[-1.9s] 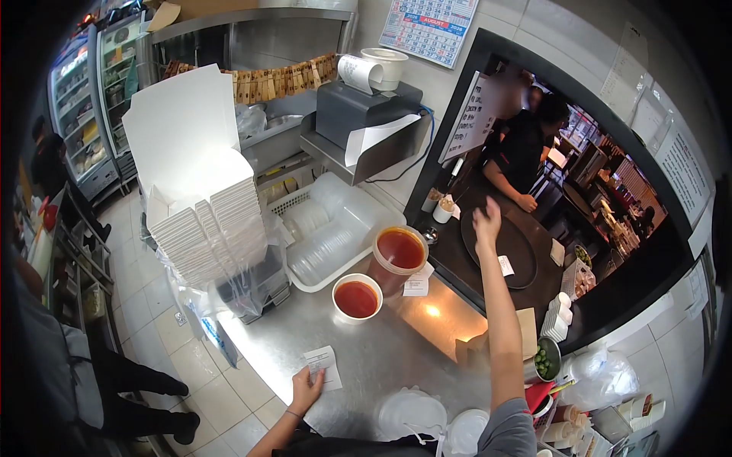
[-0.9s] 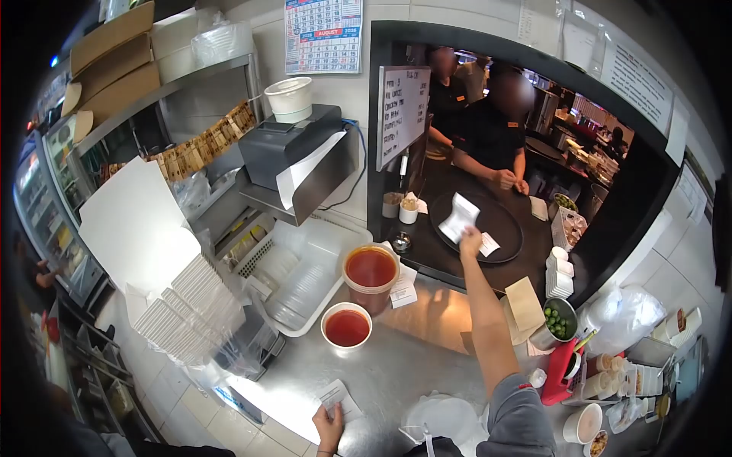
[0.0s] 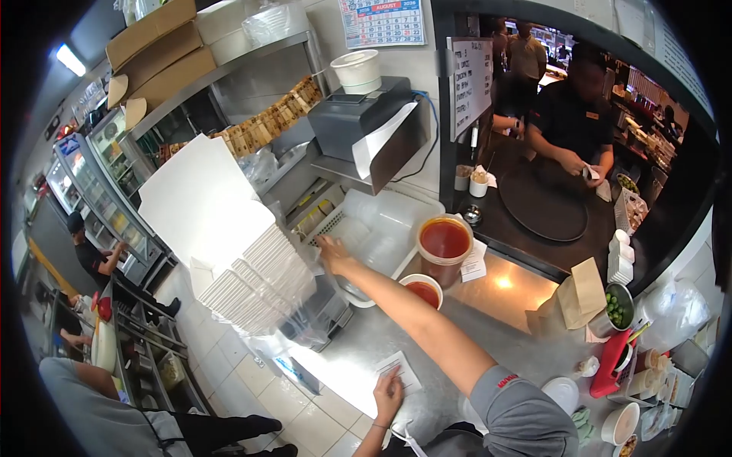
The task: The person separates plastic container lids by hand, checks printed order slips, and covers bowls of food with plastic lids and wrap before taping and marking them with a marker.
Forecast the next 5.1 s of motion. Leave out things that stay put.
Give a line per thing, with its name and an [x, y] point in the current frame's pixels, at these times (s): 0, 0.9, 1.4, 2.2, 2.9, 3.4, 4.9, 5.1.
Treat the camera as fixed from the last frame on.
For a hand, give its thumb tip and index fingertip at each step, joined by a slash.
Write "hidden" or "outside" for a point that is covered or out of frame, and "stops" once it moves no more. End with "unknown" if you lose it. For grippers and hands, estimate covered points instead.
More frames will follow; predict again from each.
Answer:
printed order slip: [398, 374] [437, 371] [447, 362] [446, 361] [445, 359] [446, 360] outside hidden
printed order slip: hidden [426, 349] [444, 346] [441, 345] [440, 344] [440, 345] hidden hidden
left hand: [399, 379]/[398, 366] [415, 363]/[423, 353] [445, 352]/[441, 348] stops
right hand: [326, 262]/[320, 258] [438, 348]/[434, 330] [571, 231]/[564, 227] [563, 217]/[550, 219] [591, 189]/[582, 193] [595, 183]/[592, 196] unknown

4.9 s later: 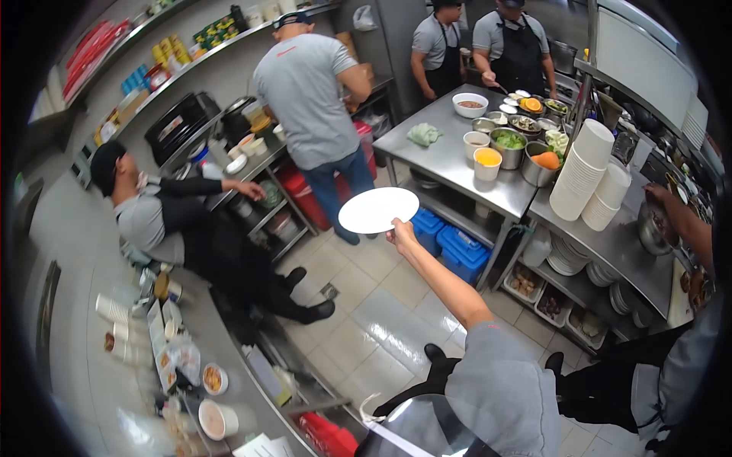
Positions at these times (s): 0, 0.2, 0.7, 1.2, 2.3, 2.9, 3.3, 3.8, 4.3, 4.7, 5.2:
printed order slip: [268, 448] [280, 364] [304, 268] [363, 163] [328, 346] [407, 439] outside outside hidden hidden hidden
printed order slip: hidden [266, 361] [297, 264] [369, 155] hidden hidden hidden hidden hidden hidden hidden
white plate: [379, 210] [411, 170] [434, 147] stops
left hand: [262, 449]/[268, 442] [271, 375]/[274, 370] [295, 269]/[301, 273] [362, 163]/[357, 167] [323, 355]/[321, 357] [415, 435]/[401, 454] outside outside unknown
right hand: [391, 221]/[388, 221] [417, 183]/[415, 183] [440, 158]/[440, 163] [377, 154]/[386, 144] [407, 116]/[411, 110] [378, 390]/[377, 394] outside unknown

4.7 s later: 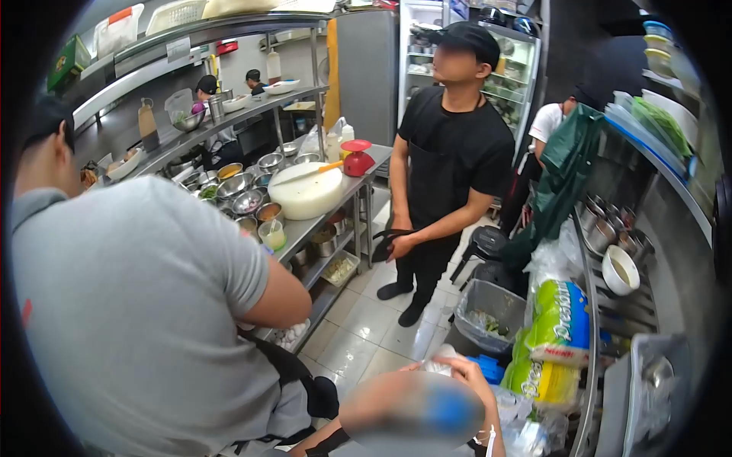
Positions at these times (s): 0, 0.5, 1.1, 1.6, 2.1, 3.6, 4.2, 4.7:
printed order slip: [438, 367] [351, 224] [310, 255] [231, 175] [163, 63] hidden hidden hidden
left hand: [411, 384]/[416, 368] [379, 290]/[379, 278] [306, 263]/[306, 263] [332, 282]/[315, 284] [338, 285]/[318, 294] [410, 411]/[403, 429] outside unknown
right hand: [454, 374]/[436, 362] [369, 245]/[351, 222] [320, 245]/[310, 249] [247, 171]/[230, 163] [169, 62]/[165, 57] [400, 436]/[410, 451] outside unknown

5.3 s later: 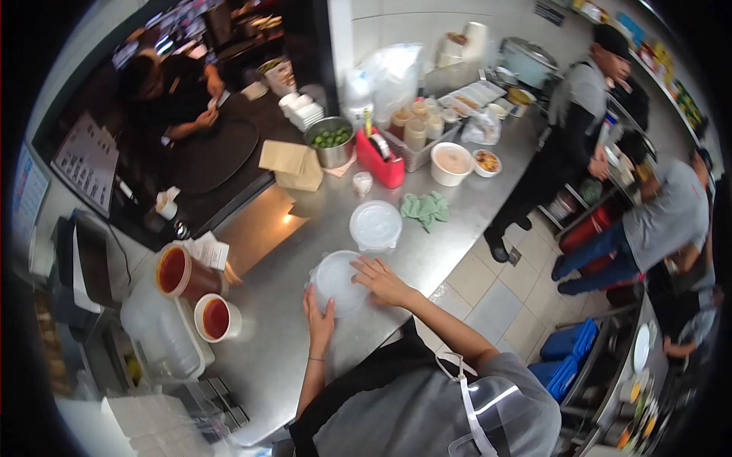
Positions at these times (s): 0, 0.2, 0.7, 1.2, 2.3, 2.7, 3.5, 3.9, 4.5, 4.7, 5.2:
clear round plastic lid: [341, 283] [343, 280] [344, 285] [364, 311] [331, 290] stops
clear round plastic lid: [375, 225] [375, 225] [375, 225] [375, 225] [375, 223] [380, 225] [398, 264] [398, 265] [394, 266] [399, 277] [345, 281]
left hand: [332, 302]/[312, 286] [331, 296]/[314, 284] [321, 302]/[313, 299] [363, 314]/[336, 312] [323, 295]/[296, 306] [382, 253]/[366, 231] [381, 262]/[382, 263] [378, 261]/[382, 260] [386, 268]/[383, 261] [378, 276]/[383, 275] [304, 316]/[305, 314]
right hand: [371, 296]/[357, 278] [373, 286]/[361, 279] [375, 284]/[367, 275] [367, 296]/[347, 276] [386, 247]/[385, 241] [401, 234]/[402, 227] [394, 233]/[389, 228] [391, 236]/[386, 231] [402, 239]/[397, 234] [406, 264]/[403, 262] [406, 255]/[408, 251]

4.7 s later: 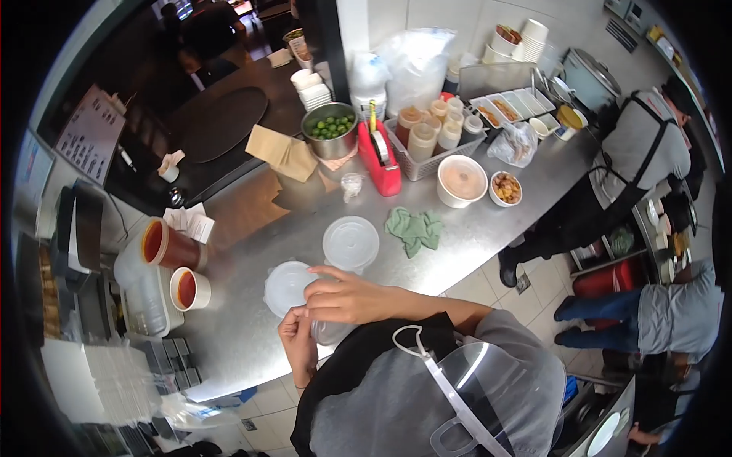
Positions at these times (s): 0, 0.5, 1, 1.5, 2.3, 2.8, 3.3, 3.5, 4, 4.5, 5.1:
clear round plastic lid: [327, 320] [276, 305] [319, 317] [260, 310] [265, 311] [268, 312] [278, 310] [280, 311] [282, 308] [278, 312] [266, 317]
small bowl of fried food: [506, 189] [506, 189] [506, 189] [505, 189] [493, 151] stops
left hand: [306, 311]/[314, 311] [239, 322]/[242, 319] [294, 321]/[278, 307] [239, 317]/[229, 309] unknown
right hand: [324, 318]/[322, 314] [327, 308]/[330, 305] [327, 278]/[320, 262] [517, 196]/[520, 200] [510, 162]/[514, 161] [509, 158]/[510, 157] [510, 148]/[510, 146] [512, 148]/[514, 147] [495, 148]/[492, 142] [493, 404]/[482, 406] [366, 240]/[359, 227]

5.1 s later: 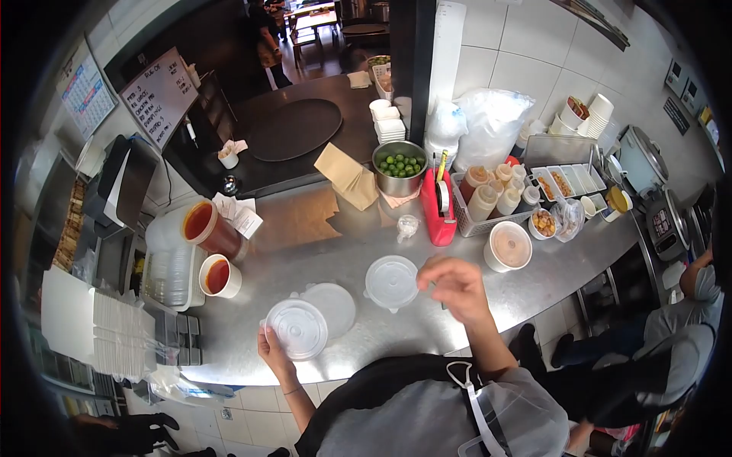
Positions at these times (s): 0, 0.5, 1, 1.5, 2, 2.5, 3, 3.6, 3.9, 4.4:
clear round plastic lid: [296, 329] [292, 325] [324, 309] [327, 310] [321, 313] stops
clear round plastic lid: [391, 282] [391, 282] [391, 282] [394, 277] [401, 313] [388, 324] [391, 327] [388, 324] [388, 325] [369, 337]
left hand: [268, 328]/[272, 322] [263, 326]/[270, 321] [295, 299]/[297, 299] [301, 298]/[291, 291] [379, 322]/[379, 305] [377, 330]/[373, 325] [374, 331]/[376, 326] [372, 332]/[373, 327] [374, 332]/[376, 324] [352, 329]/[357, 331]
right hand: [431, 294]/[427, 281] [461, 283]/[460, 271] [419, 290]/[417, 276] [391, 305]/[392, 301] [406, 324]/[406, 317] [392, 303]/[390, 289] [387, 301]/[383, 290] [389, 302]/[388, 293] [395, 309]/[394, 303] [374, 343]/[369, 337]

